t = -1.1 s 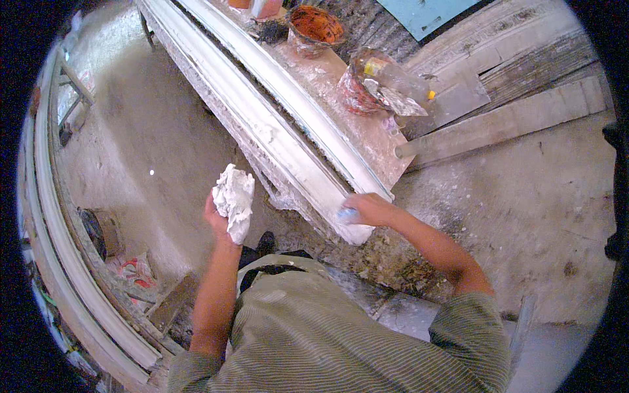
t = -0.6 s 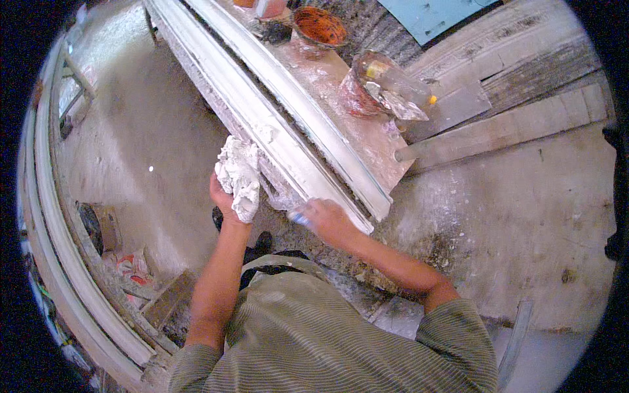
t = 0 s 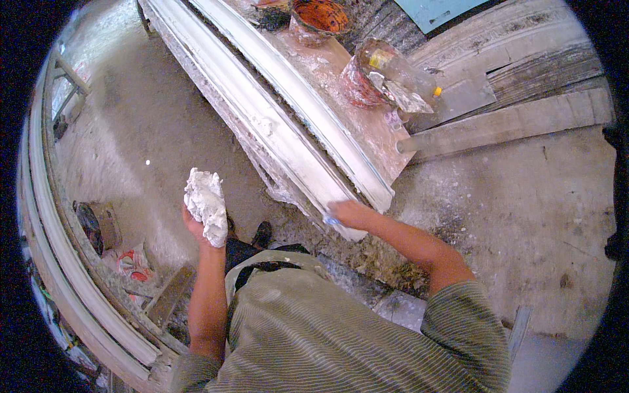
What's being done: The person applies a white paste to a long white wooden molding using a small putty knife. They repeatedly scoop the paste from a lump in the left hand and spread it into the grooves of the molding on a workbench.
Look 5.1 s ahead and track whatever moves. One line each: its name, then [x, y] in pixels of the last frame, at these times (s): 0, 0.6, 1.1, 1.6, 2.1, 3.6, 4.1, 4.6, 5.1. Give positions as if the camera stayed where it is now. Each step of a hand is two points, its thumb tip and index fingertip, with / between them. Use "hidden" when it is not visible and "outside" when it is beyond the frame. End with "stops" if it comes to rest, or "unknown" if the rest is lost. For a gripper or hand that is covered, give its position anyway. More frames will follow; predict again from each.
lump of white paste: [205, 203] [222, 194] [199, 181] [182, 206] [197, 182] [241, 186] [182, 139] [110, 112] [94, 78]
small blue putty knife: [331, 219] [339, 222] [263, 210] [262, 137] [279, 151] [297, 203] [291, 195] [208, 89] [156, 26]
left hand: [193, 198]/[197, 174] [200, 189]/[213, 168] [175, 180]/[183, 152] [164, 204]/[170, 180] [179, 178]/[190, 158] [221, 180]/[235, 163] [160, 134]/[174, 110] [96, 113]/[106, 94] [85, 79]/[93, 67]
right hand: [334, 217]/[334, 213] [341, 228]/[340, 216] [272, 212]/[260, 198] [267, 144]/[263, 131] [277, 157]/[278, 143] [306, 217]/[299, 193] [306, 199]/[297, 192] [215, 87]/[210, 84] [163, 23]/[162, 22]

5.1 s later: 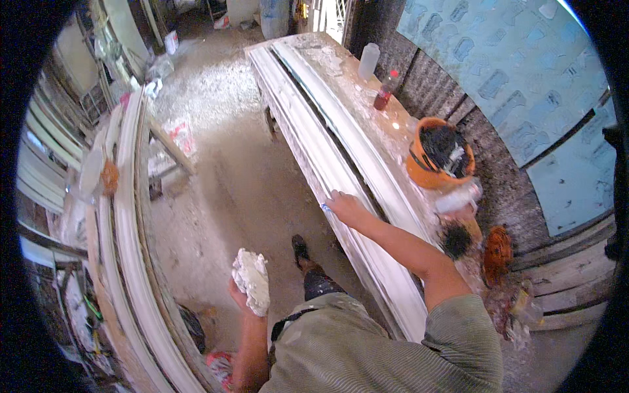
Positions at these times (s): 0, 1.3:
lump of white paste: [252, 280] [223, 181]
small blue putty knife: [325, 207] [328, 128]
left hand: [233, 273]/[242, 256] [207, 174]/[212, 158]
right hand: [335, 208]/[333, 204] [335, 129]/[334, 129]

